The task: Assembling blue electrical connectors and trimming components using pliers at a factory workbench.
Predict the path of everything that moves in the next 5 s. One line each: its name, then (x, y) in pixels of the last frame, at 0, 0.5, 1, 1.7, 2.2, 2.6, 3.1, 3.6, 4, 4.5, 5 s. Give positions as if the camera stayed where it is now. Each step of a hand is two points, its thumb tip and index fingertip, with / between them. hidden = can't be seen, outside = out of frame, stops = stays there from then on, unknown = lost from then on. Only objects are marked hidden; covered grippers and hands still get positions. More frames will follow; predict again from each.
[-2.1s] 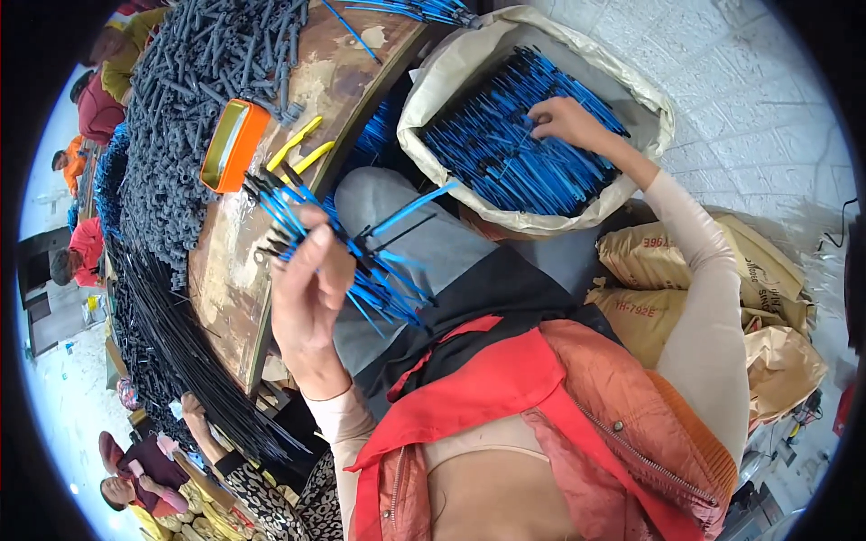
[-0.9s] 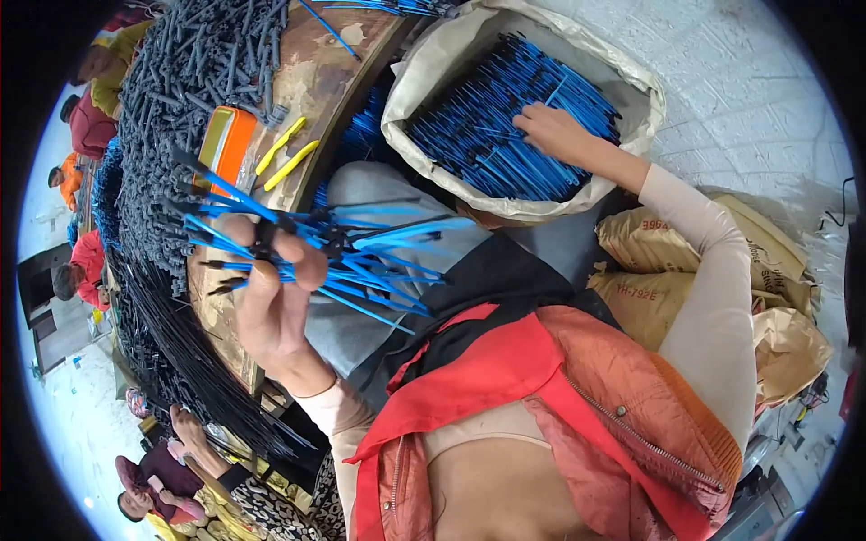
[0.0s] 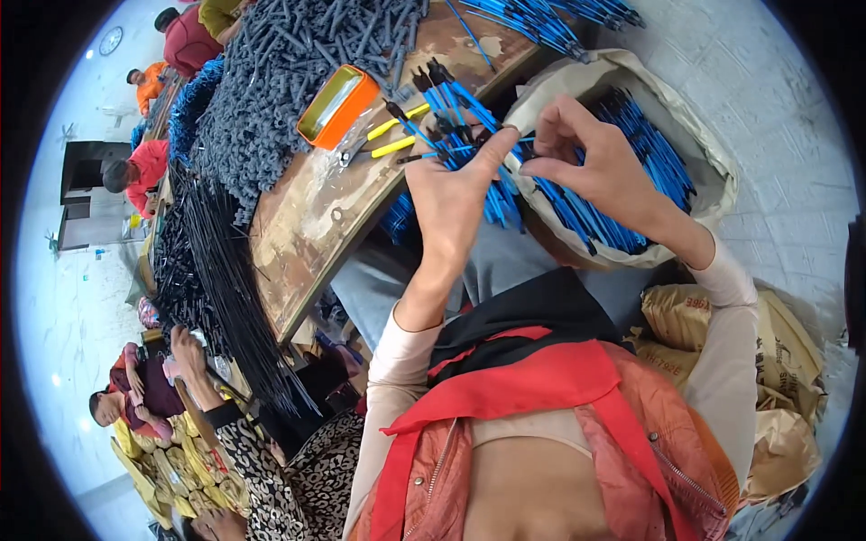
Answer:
bundle of blue ribs with black tips: (463, 146) (470, 160) (439, 221) (434, 186) (419, 216) (392, 262) (371, 253) (331, 324) (322, 337) (332, 308) (334, 265)
blue rib with black joints: hidden hidden hidden hidden hidden hidden (604, 150) (397, 308) (361, 323) (356, 303) hidden
left hand: (514, 138)/(487, 125) (445, 146)/(436, 121) (439, 229)/(438, 201) (442, 162)/(428, 139) (388, 192)/(386, 179) (399, 286)/(392, 258) (348, 234)/(343, 213) (349, 304)/(330, 293) (318, 324)/(310, 307) (334, 309)/(325, 300) (336, 269)/(336, 240)
right hand: (534, 174)/(545, 141) (526, 123)/(522, 134) (556, 196)/(564, 183) (690, 100)/(674, 80) (536, 197)/(525, 190) (555, 197)/(555, 187) (599, 155)/(592, 154) (423, 313)/(417, 300) (384, 326)/(382, 313) (374, 294)/(373, 286) (345, 97)/(342, 92)

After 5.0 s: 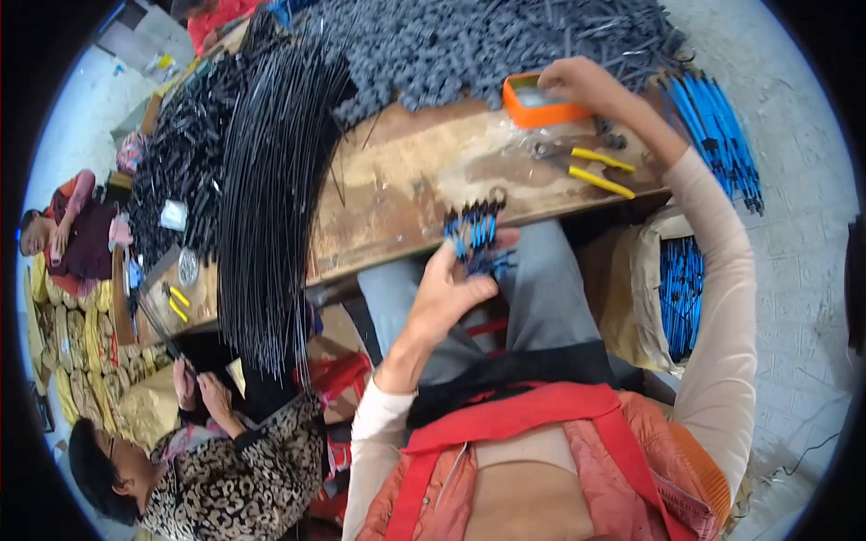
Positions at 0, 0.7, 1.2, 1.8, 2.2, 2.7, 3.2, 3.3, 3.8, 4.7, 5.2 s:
bundle of blue ribs with black tips: (478, 246) (471, 266) (483, 322) (484, 326) (483, 330) (487, 331) (505, 352) (507, 355) (510, 372) (507, 354) (505, 315)
thin metal wire: hidden (549, 70) (492, 283) (494, 287) (494, 294) (497, 297) (516, 322) (518, 325) (514, 349) (493, 320) (474, 306)
left hand: (490, 255)/(491, 220) (492, 252)/(500, 228) (495, 311)/(502, 296) (496, 314)/(504, 301) (496, 319)/(504, 305) (502, 322)/(510, 306) (522, 343)/(528, 325) (524, 344)/(530, 327) (526, 361)/(532, 347) (520, 346)/(524, 326) (519, 303)/(528, 282)
right hand: (552, 92)/(550, 85) (563, 77)/(555, 69) (526, 296)/(499, 280) (521, 298)/(498, 284) (522, 299)/(502, 290) (524, 301)/(507, 291) (552, 327)/(526, 319) (555, 330)/(528, 323) (543, 352)/(520, 346) (547, 327)/(536, 322) (583, 115)/(579, 109)

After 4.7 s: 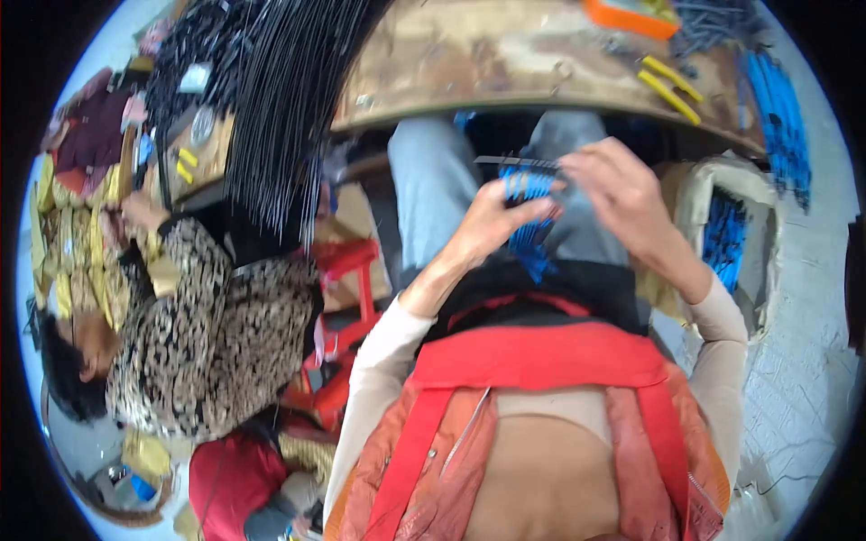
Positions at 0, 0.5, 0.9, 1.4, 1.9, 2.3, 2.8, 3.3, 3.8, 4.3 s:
bundle of blue ribs with black tips: (530, 214) (536, 149) (534, 139) (511, 131) (488, 109) (482, 102) (485, 105) stops
thin metal wire: (521, 162) (503, 137) (486, 116) (463, 89) (454, 72) (449, 66) (459, 68) stops
thin metal wire: hidden hidden outside (552, 60) (515, 32) (508, 25) (512, 28) (509, 28) (511, 25) (513, 19)
left hand: (546, 204)/(552, 187) (552, 138)/(563, 122) (553, 129)/(565, 116) (534, 114)/(545, 101) (508, 93)/(520, 79) stops
right hand: (581, 173)/(570, 159) (630, 19)/(626, 14) (635, 4)/outside (598, 94)/(559, 57) (569, 62)/(521, 26) (558, 50)/(514, 18) (559, 51)/(520, 20) (552, 55)/(514, 23) (561, 42)/(523, 14) (558, 36)/(521, 8)

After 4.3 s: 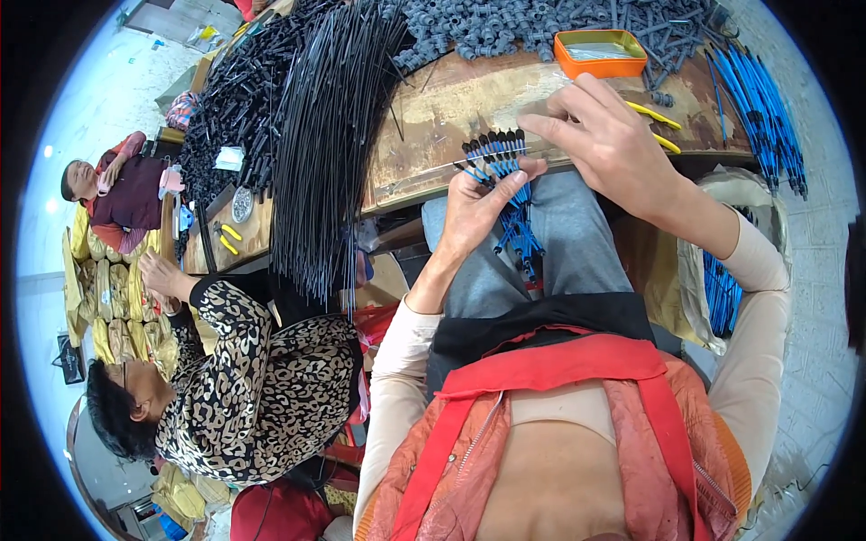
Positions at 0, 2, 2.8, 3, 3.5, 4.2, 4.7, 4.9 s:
thin metal wire: (524, 127) (512, 129) (495, 128) (495, 126) (500, 122) (493, 119) stops
right hand: (565, 137)/(530, 117) (549, 136)/(517, 123) (540, 155)/(507, 119) (534, 155)/(505, 117) (534, 147)/(513, 110) (541, 144)/(506, 106) stops

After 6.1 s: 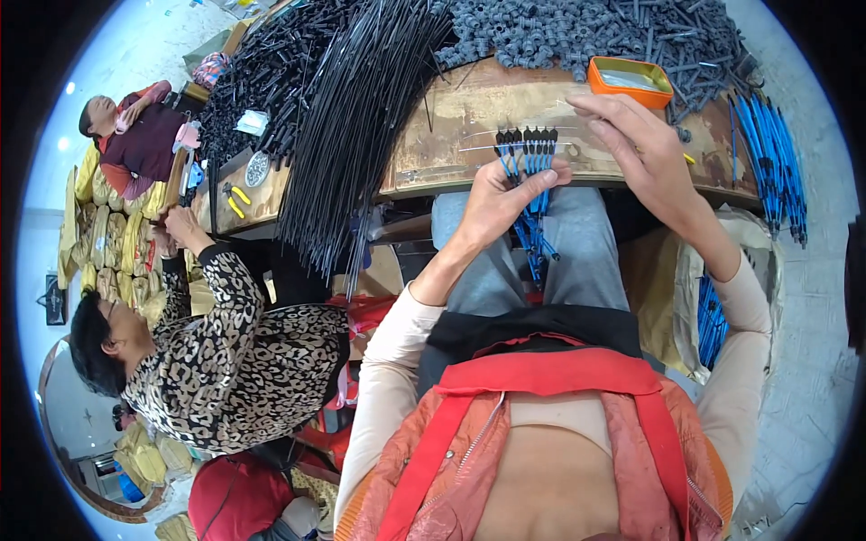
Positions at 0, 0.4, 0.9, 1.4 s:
bundle of blue ribs with black tips: (530, 193) (521, 153) (532, 289) (530, 213)
thin metal wire: (514, 146) (511, 196) (501, 282) (528, 176)
thin metal wire: (521, 131) (515, 185) (501, 277) (532, 171)
left hand: (553, 176)/(562, 165) (557, 129)/(564, 94) (560, 286)/(577, 272) (551, 200)/(557, 186)
right hand: (601, 127)/(580, 103) (582, 138)/(515, 145) (579, 204)/(514, 220) (581, 208)/(569, 191)

